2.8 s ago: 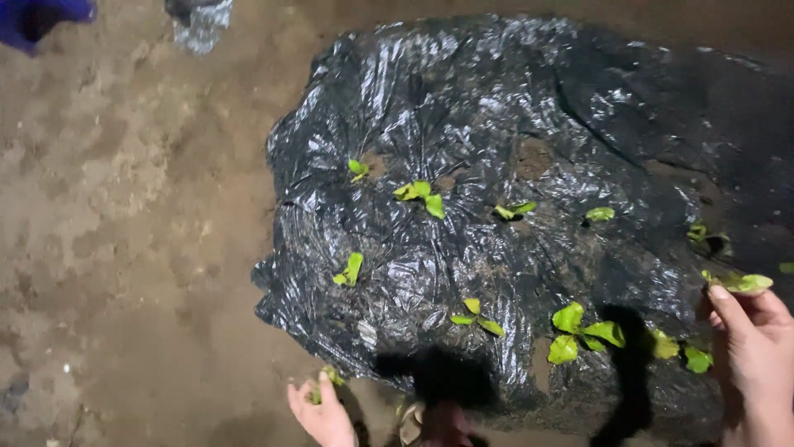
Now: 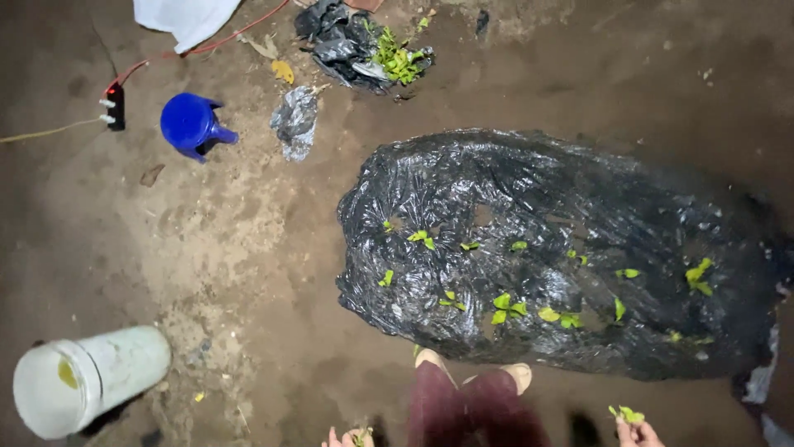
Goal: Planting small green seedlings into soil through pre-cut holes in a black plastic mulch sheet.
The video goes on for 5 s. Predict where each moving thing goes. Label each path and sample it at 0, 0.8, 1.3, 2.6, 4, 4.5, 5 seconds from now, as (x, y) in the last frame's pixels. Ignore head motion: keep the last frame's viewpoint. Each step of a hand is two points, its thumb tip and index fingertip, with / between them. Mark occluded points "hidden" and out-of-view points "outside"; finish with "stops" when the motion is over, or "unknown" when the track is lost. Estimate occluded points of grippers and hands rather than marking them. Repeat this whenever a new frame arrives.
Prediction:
small pale green seedling: hidden hidden (435, 373) (434, 214) (431, 194) (430, 196) (428, 186)
small bunch of green seedlings: hidden (311, 320) hidden (341, 174) stops

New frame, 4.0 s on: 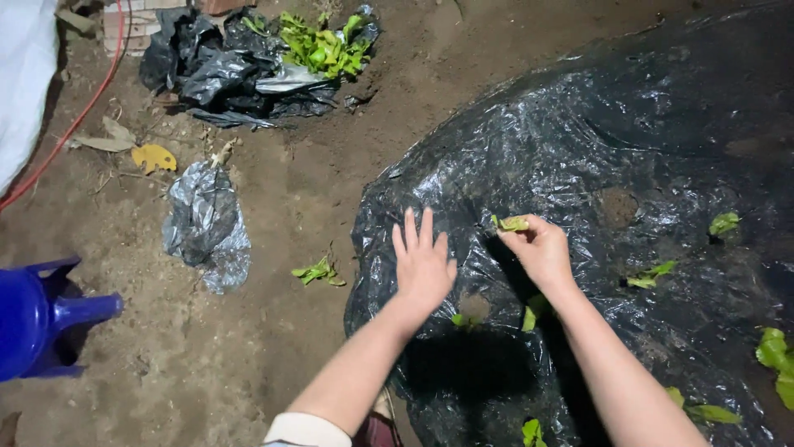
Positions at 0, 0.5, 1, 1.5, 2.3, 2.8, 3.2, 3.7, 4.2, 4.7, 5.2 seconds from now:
small pale green seedling: (511, 223) (513, 227) (503, 211) (520, 215) (535, 206) (547, 208) (547, 213) (549, 212) (491, 223) (461, 224) (459, 219)
left hand: (452, 263)/(442, 236) (462, 260)/(449, 223) (443, 219)/(432, 200) (446, 225)/(446, 204) (452, 250)/(447, 224) (458, 242)/(446, 213) (459, 239)/(451, 210) (459, 246)/(449, 218) (444, 252)/(447, 231) (443, 242)/(442, 237) (446, 243)/(443, 235)
right hand: (501, 238)/(505, 227) (499, 239)/(505, 229) (485, 216)/(494, 209) (502, 222)/(510, 214) (517, 213)/(527, 207) (530, 214)/(541, 207) (532, 222)/(542, 212) (536, 221)/(543, 212) (482, 227)/(484, 222) (456, 229)/(457, 228) (454, 224)/(452, 225)

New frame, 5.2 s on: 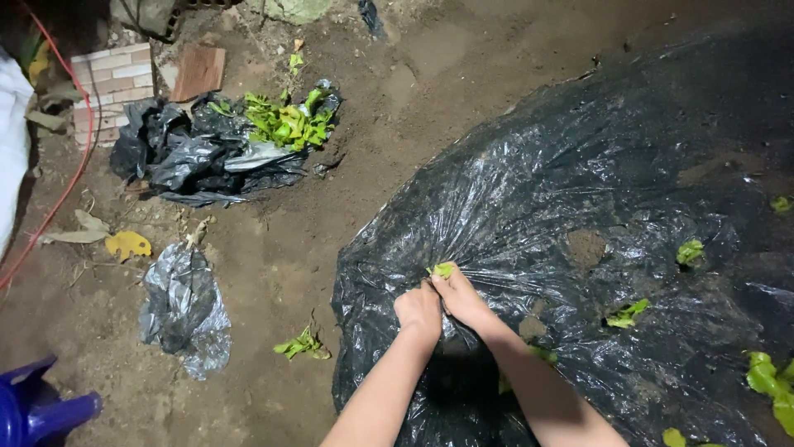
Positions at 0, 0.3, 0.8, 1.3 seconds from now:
left hand: (431, 296)/(428, 288) (428, 292)/(431, 299) (428, 305)/(430, 313) (422, 305)/(427, 294)

